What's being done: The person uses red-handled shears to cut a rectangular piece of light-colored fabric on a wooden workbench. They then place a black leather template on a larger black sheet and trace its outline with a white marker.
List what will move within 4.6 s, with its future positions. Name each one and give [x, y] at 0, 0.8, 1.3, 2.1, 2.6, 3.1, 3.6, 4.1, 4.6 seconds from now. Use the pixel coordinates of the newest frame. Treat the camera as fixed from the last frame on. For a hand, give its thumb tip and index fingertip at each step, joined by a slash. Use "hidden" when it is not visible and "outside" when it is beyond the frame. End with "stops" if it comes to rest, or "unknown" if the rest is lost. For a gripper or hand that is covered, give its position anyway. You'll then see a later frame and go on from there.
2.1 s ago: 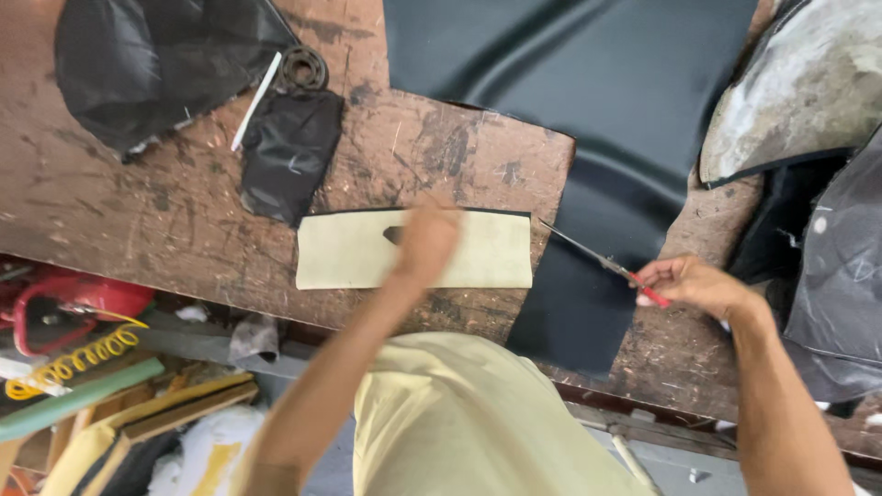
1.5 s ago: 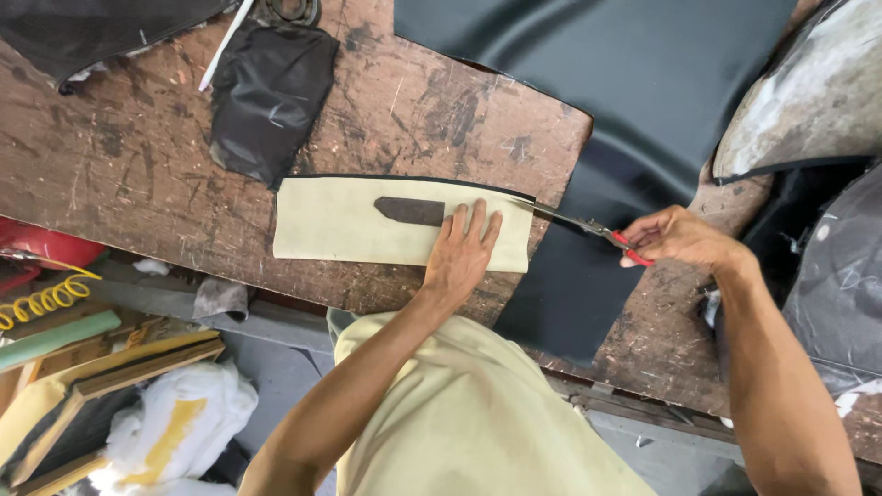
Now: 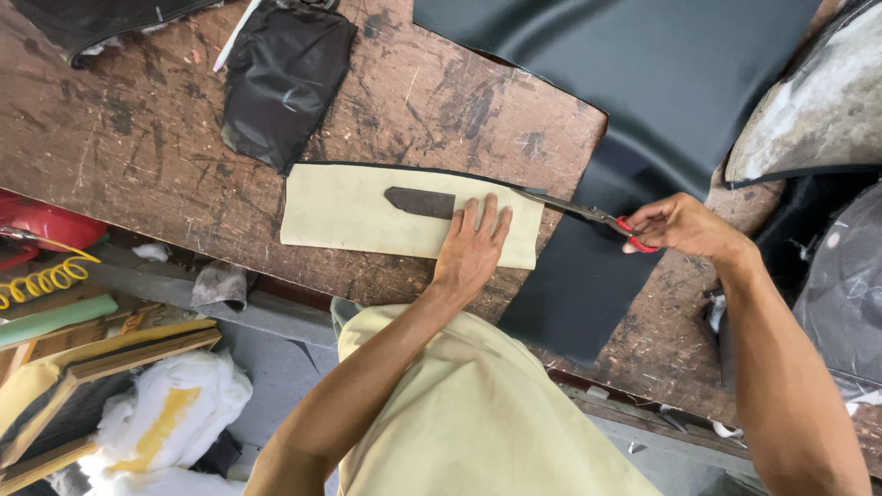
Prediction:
red-handled shears: [595, 215] [583, 209] [571, 206] [560, 201] [550, 196] [546, 196] [537, 193] [528, 189] [516, 184]
left hand: [485, 244]/[505, 205] [481, 247]/[504, 207] [480, 247]/[499, 210] [465, 228]/[462, 193] [466, 227]/[465, 194] [468, 228]/[467, 196] stops
right hand: [631, 248]/[624, 231] [621, 241]/[612, 227] [610, 238]/[602, 223] [600, 234]/[594, 219] [590, 230]/[586, 213] [583, 231]/[580, 210] [573, 226]/[571, 207] [566, 219]/[560, 201] [555, 211]/[548, 195]

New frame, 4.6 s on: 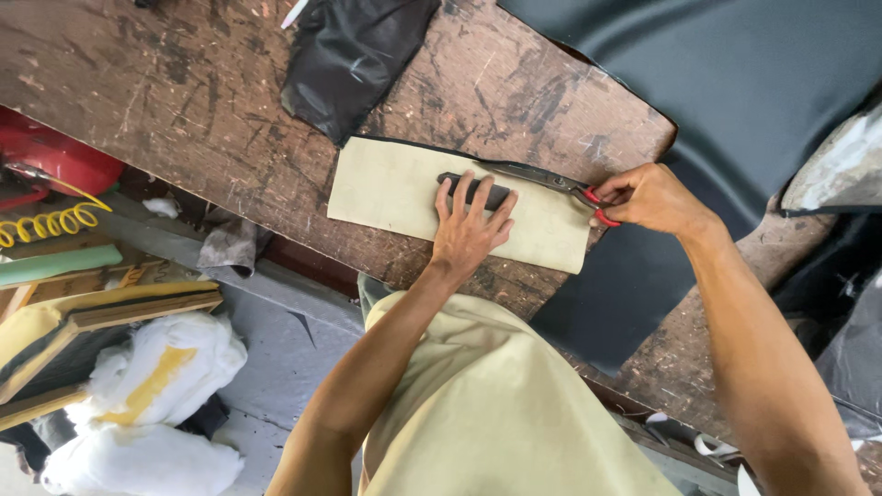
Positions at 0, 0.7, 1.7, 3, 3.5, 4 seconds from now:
red-handled shears: [562, 183] [552, 178] [538, 173] [516, 167] [503, 165] [494, 162]
left hand: [510, 223]/[515, 193] [473, 200]/[461, 172] [390, 138]/[385, 119] [425, 203]/[428, 166] [435, 203]/[407, 165] [436, 203]/[406, 161]
right hand: [600, 216]/[593, 198] [589, 210]/[582, 192] [575, 206]/[572, 187] [554, 201]/[551, 180] [545, 196]/[540, 178] [538, 194]/[532, 175]

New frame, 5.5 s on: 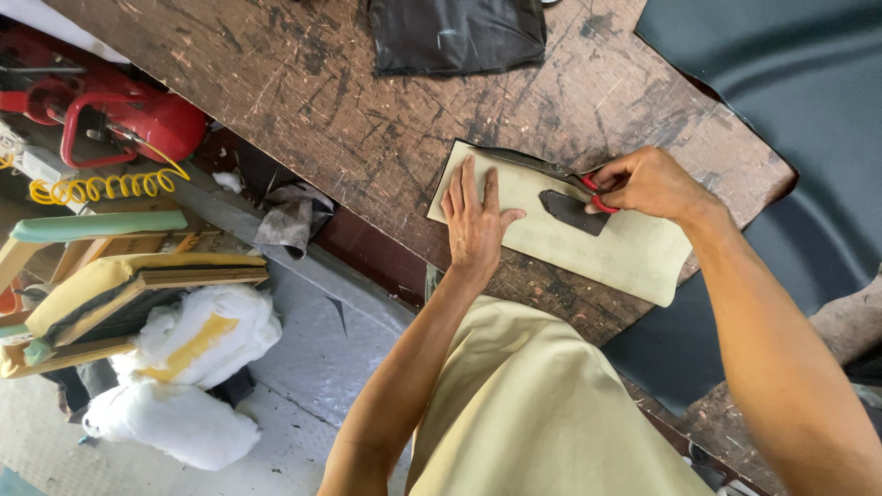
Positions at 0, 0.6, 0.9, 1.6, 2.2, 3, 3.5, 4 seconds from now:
red-handled shears: [558, 171] [545, 167] [537, 165] [532, 161] [673, 181] [739, 288] [760, 293] [761, 312]
thin trimmed fabric strip: hidden hidden hidden hidden [573, 159] [212, 21] [206, 33] hidden
left hand: [522, 216]/[491, 169] [523, 216]/[492, 170] [524, 216]/[493, 171] [523, 214]/[492, 169] [483, 124]/[481, 121] [368, 179]/[372, 172] [311, 75]/[309, 21] [341, 180]/[335, 179]
right hand: [591, 211]/[594, 187] [580, 205]/[581, 184] [576, 199]/[574, 178] [571, 194]/[569, 177] [663, 226]/[679, 211] [693, 313]/[715, 308] [704, 304]/[721, 315] [648, 280]/[668, 264]

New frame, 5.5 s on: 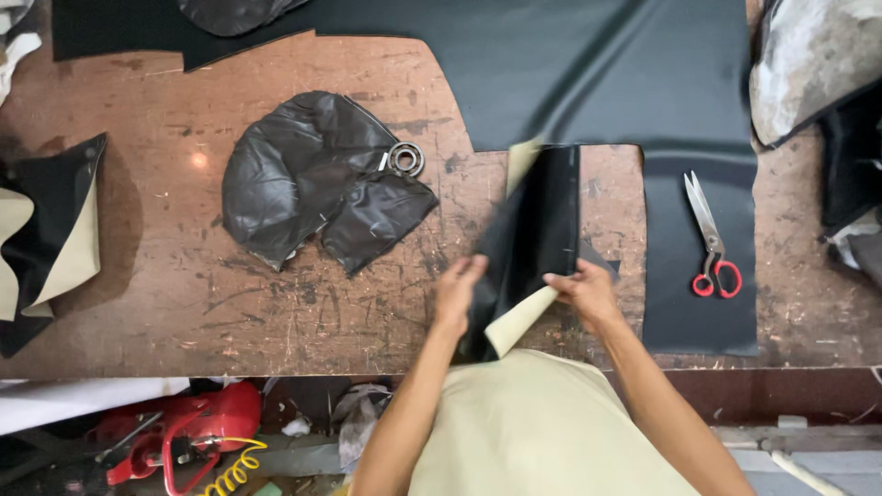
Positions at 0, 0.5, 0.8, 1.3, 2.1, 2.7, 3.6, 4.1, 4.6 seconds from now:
cream-backed black rectangular panel: [531, 248] [521, 245] [517, 243] [518, 250] [498, 246] [303, 263] outside stops
flat dark pointed metal piece: [601, 265] [601, 265] [601, 265] [601, 265] [601, 265] [601, 265] [584, 265] [474, 280] [471, 288]
small black leather template: [378, 223] [378, 223] [378, 223] [378, 223] [378, 223] [378, 223] [387, 222] [398, 240] [400, 241]
small triangular black scrap: hidden hidden hidden hidden [569, 266] [569, 266] [569, 266] [569, 266] [589, 278]
left hand: [485, 262]/[484, 261] [449, 293]/[440, 279] [452, 303]/[442, 288] [438, 280]/[442, 288] [467, 291]/[462, 281] [358, 254]/[361, 242] [357, 223]/[341, 200] [381, 241]/[367, 231] [375, 243]/[370, 244]
right hand: [548, 277]/[552, 264] [581, 281]/[583, 252] [577, 293]/[599, 253] [573, 309]/[599, 286] [528, 319]/[527, 305] [571, 288]/[572, 280] [577, 280]/[590, 253] [476, 298]/[479, 265] [529, 274]/[533, 253]

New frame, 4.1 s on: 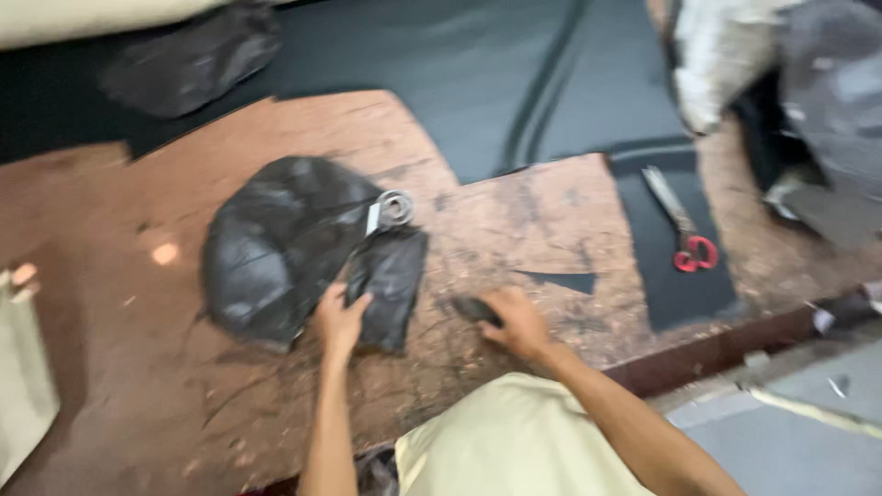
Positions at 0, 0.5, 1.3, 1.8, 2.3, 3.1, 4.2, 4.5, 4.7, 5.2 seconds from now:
red-handled shears: [685, 225] [685, 225] [685, 225] [685, 225] [685, 225] [673, 209] [706, 249] [715, 251] [721, 258] [716, 313]
flat dark pointed metal piece: [477, 310] [474, 318] [465, 318] [459, 317] [462, 354] hidden hidden hidden hidden hidden
small triangular black scrap: [565, 281] [578, 282] [449, 349] hidden hidden hidden hidden hidden hidden hidden
roll of cream-backed black leather: [517, 69] [517, 69] [517, 69] [517, 69] [517, 69] [517, 69] [504, 45] [509, 50] [508, 51] [513, 76]
left hand: [371, 294]/[353, 287] [365, 297]/[356, 298] [430, 369]/[437, 361] [375, 346]/[350, 322] [410, 300]/[378, 265] [473, 290]/[469, 265] [447, 179]/[418, 174] [451, 176]/[433, 182] [454, 182]/[435, 190] [444, 209]/[432, 218]
right hand: [483, 327]/[478, 294] [525, 292]/[525, 272] [460, 327]/[457, 311] [472, 338]/[471, 311] [487, 355]/[478, 333] [650, 216]/[670, 195] [674, 239]/[705, 243] [677, 243]/[702, 255] [683, 249]/[709, 261] [682, 300]/[700, 307]

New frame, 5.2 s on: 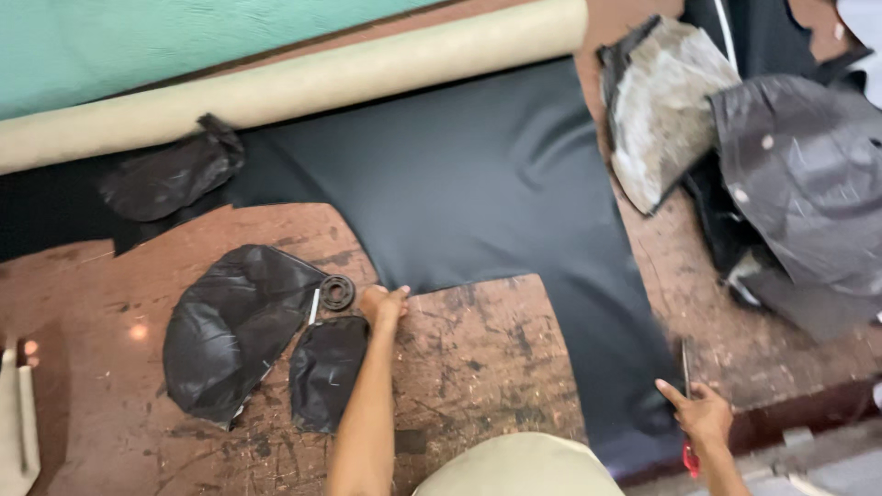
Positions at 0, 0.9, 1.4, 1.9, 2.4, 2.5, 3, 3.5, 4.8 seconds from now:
red-handled shears: [688, 400] [617, 291] [576, 230] [613, 242] [633, 308] [619, 259] [466, 44] [482, 36] [512, 16]
roll of cream-backed black leather: [448, 172] [461, 158] [466, 132] [474, 128] [474, 128] [477, 139] [439, 149] [462, 148] [430, 115]
dark brown leather template with tab: [172, 176] [172, 176] [172, 176] [172, 176] [172, 176] [172, 176] [164, 192] [373, 256] [404, 281]
left hand: [407, 284]/[395, 293] [432, 99]/[427, 66] [427, 31]/outside [434, 64]/[429, 4] [436, 82]/[429, 33] [432, 95]/[427, 43] [237, 186]/[206, 168] [332, 240]/[331, 225] [145, 106]/[120, 77]
right hand: [656, 381]/[682, 388] [609, 333]/[637, 315] [556, 226]/[583, 202] [595, 240]/[617, 229] [610, 299]/[625, 292] [588, 257]/[604, 250] [457, 88]/[463, 24] [482, 82]/[475, 18] [506, 33]/outside

